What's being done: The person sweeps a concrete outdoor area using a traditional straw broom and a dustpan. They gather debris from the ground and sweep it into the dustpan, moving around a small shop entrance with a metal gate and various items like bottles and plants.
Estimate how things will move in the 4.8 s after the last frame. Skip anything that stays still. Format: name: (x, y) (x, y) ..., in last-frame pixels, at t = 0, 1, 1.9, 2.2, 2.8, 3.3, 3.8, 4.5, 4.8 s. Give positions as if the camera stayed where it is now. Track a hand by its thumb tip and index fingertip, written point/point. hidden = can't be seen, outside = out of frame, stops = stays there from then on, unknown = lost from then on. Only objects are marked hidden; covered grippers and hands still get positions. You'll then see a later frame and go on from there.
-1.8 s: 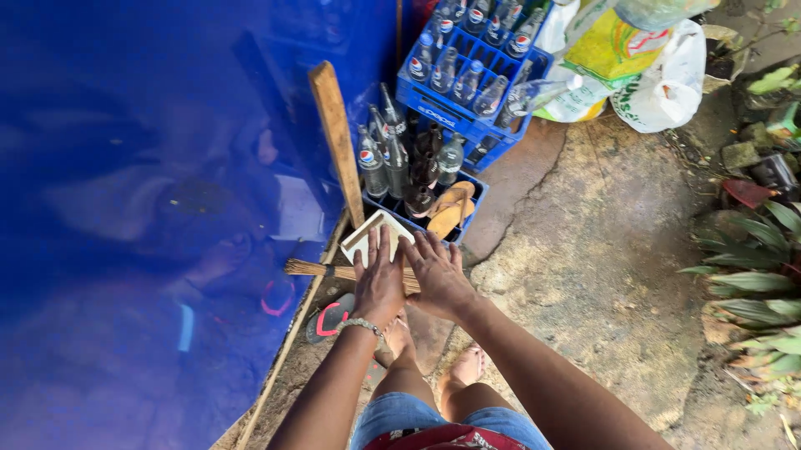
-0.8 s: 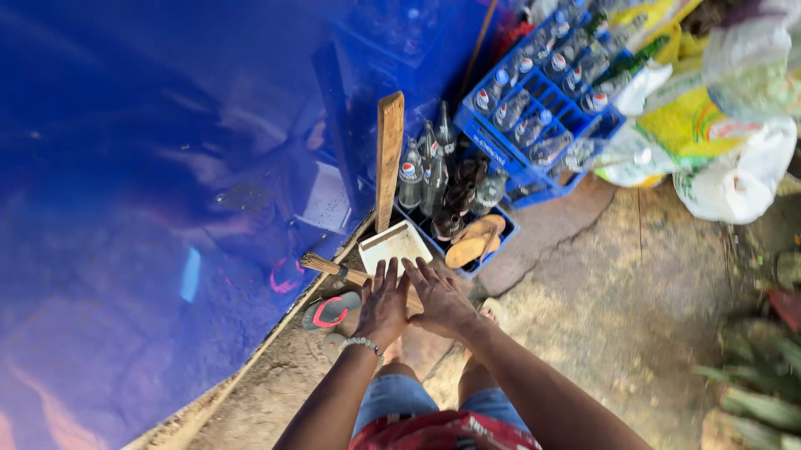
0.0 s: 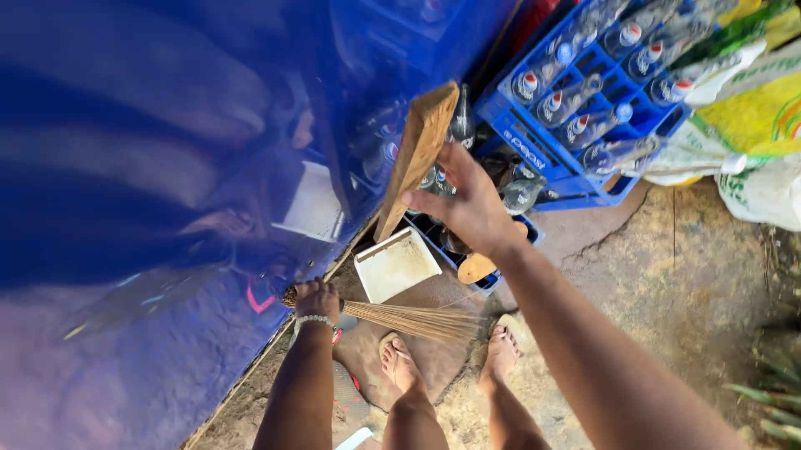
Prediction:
straw broom: (382, 315) outside outside outside outside outside outside outside outside
white dustpan with long wooden handle: (397, 264) (427, 352) outside outside outside outside outside outside outside
left hand: (331, 295)/(328, 281) outside outside outside outside outside outside outside outside
right hand: (401, 199)/(417, 146) (422, 433)/(417, 419) outside outside outside outside outside outside outside

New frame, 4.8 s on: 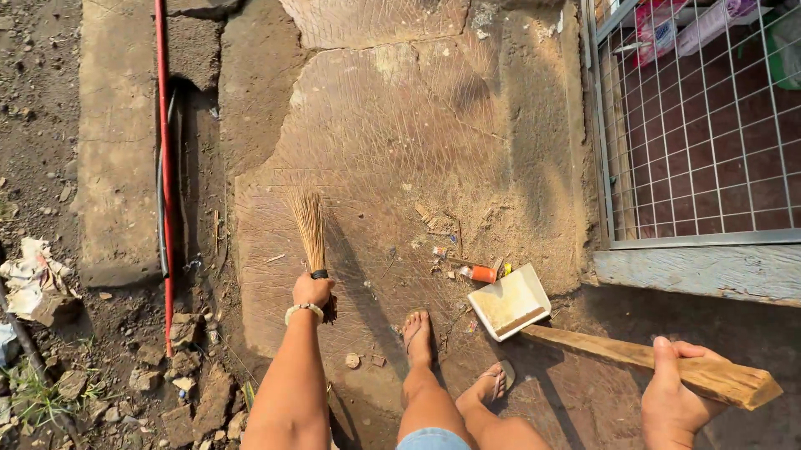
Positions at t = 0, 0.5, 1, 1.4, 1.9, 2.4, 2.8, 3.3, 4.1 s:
straw broom: (313, 244) (422, 320) (441, 282) (450, 294) (472, 256) (478, 187) (488, 286) (430, 192) (477, 260)
white dustpan with long wooden handle: (509, 301) (517, 296) (526, 300) (547, 308) (554, 302) (564, 310) (564, 310) (569, 314) (575, 338)
left hand: (333, 286)/(323, 285) (386, 376)/(385, 349) (429, 331)/(421, 317) (404, 331)/(408, 315) (448, 286)/(440, 289) (454, 226)/(452, 211) (456, 301)/(453, 302) (411, 232)/(409, 219) (444, 300)/(448, 288)
right hand: (657, 343)/(675, 359) (606, 349)/(637, 355) (612, 337)/(639, 344) (641, 371)/(667, 378) (627, 374)/(658, 379) (643, 381)/(671, 388) (648, 390)/(677, 397) (642, 388)/(670, 396) (670, 421)/(698, 433)

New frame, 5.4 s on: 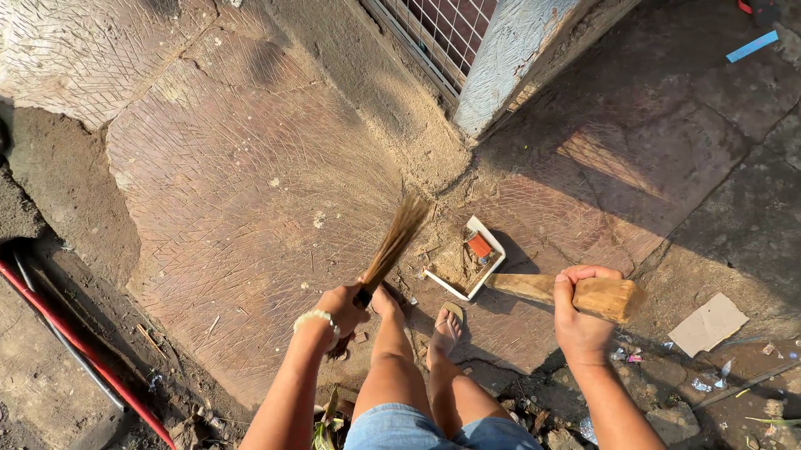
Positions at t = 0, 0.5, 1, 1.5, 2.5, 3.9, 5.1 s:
straw broom: (387, 256) (420, 312) (259, 366) (201, 386) (256, 339) (339, 245) (341, 187)
white dustpan with long wooden handle: (467, 260) (474, 260) (402, 260) (343, 255) (350, 247) (512, 187) (512, 189)
small orange cup: (479, 246) (479, 246) (406, 238) (347, 232) (355, 226) (486, 183) (486, 183)
left hand: (366, 318)/(364, 299) (399, 369)/(397, 354) (285, 420)/(273, 409) (234, 402)/(236, 399) (255, 414)/(252, 383) (354, 313)/(333, 294) (344, 249)/(325, 229)
right hand: (562, 274)/(581, 272) (578, 282)/(600, 285) (473, 251)/(490, 250) (355, 258)/(366, 259) (425, 206)/(434, 198) (588, 7)/outside (555, 127)/(614, 122)

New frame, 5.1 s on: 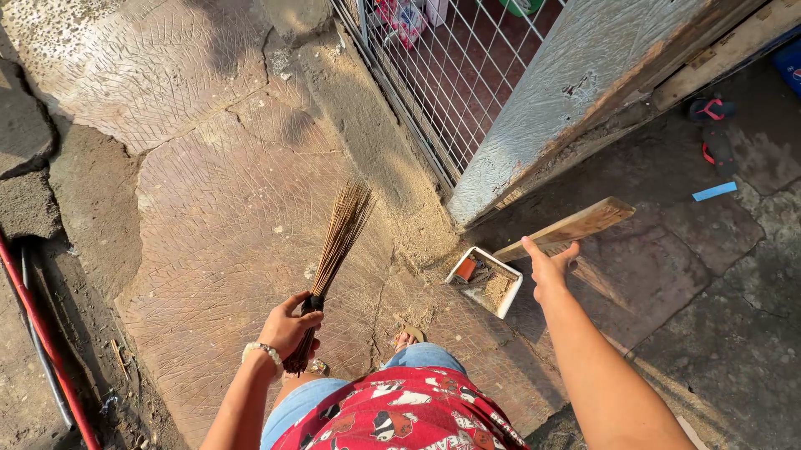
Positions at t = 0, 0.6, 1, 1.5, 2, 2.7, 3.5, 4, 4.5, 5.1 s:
straw broom: (332, 260) (290, 230) (246, 182) (188, 121) (124, 109) (120, 64) (153, 72) (82, 55) (90, 0) outside
left hand: (321, 316)/(310, 293) (288, 283)/(276, 268) (241, 230)/(236, 215) (179, 160)/(179, 153) (144, 122)/(145, 130) (134, 79)/(138, 85) (136, 90)/(150, 95) (86, 71)/(93, 75) (71, 23)/(75, 24) (81, 17)/(92, 21)
right hand: (523, 241)/(575, 245) (428, 277)/(444, 250) (321, 253)/(339, 226) (247, 151)/(266, 134) (245, 85)/(260, 79) (215, 58)/(235, 57) (82, 8)/outside (89, 4)/outside outside outside

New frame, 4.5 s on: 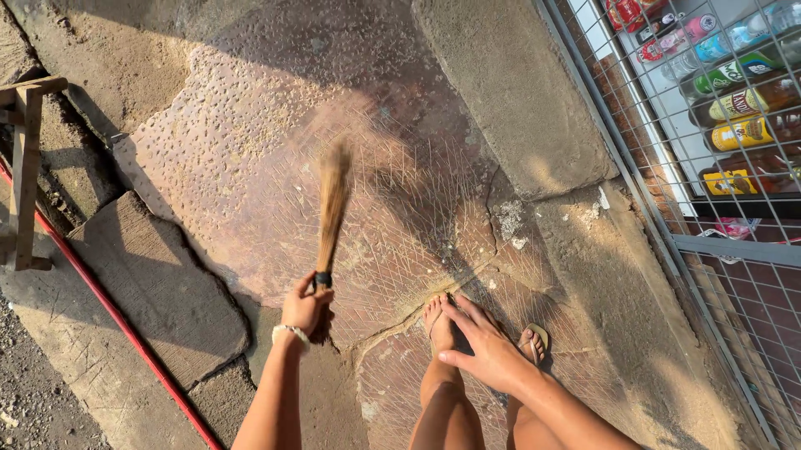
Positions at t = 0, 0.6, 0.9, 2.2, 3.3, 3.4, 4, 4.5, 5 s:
straw broom: (329, 231) (368, 233) (394, 242) (308, 111) (406, 112) (369, 74) (420, 147) (508, 272) (464, 236)
left hand: (330, 295)/(315, 270) (351, 298)/(343, 272) (403, 294)/(402, 290) (314, 145)/(311, 145) (349, 136)/(356, 122) (326, 112)/(327, 96) (364, 176)/(370, 160) (462, 288)/(469, 277) (457, 274)/(450, 276)
right hand: (442, 357)/(443, 296) (474, 340)/(482, 291) (479, 328)/(487, 280) (438, 235)/(458, 193) (442, 222)/(471, 196) (445, 222)/(475, 194) (451, 233)/(486, 208) (486, 279)/(521, 256) (535, 362)/(566, 339)

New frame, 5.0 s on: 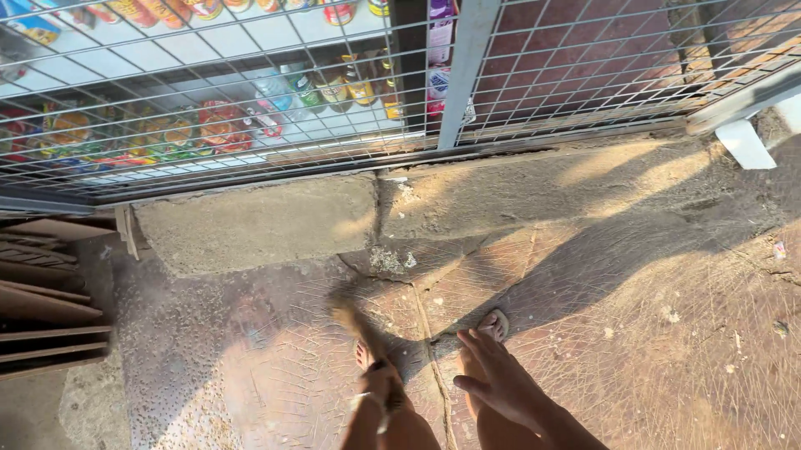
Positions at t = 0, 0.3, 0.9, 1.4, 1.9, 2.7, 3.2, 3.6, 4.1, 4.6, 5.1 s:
straw broom: (368, 335) (480, 319) (527, 294) (390, 297) (357, 325) (450, 255) (413, 243) (549, 248) (628, 225) (447, 305) (506, 307)
left hand: (398, 358)/(398, 364) (457, 392)/(454, 373) (527, 349)/(521, 342) (410, 329)/(406, 327) (363, 361)/(358, 358) (461, 289)/(460, 291) (420, 276)/(420, 282) (534, 301)/(523, 291) (641, 263)/(626, 256) (463, 324)/(459, 333) (506, 372)/(493, 356)
right hand: (457, 382)/(459, 329) (493, 365)/(498, 316) (526, 350)/(535, 307) (527, 352)/(531, 304) (522, 336)/(531, 299) (528, 293)/(536, 260) (591, 294)/(591, 258) (658, 267)/(650, 243) (708, 257)/(714, 240) (689, 267)/(692, 241) (668, 287)/(650, 241)

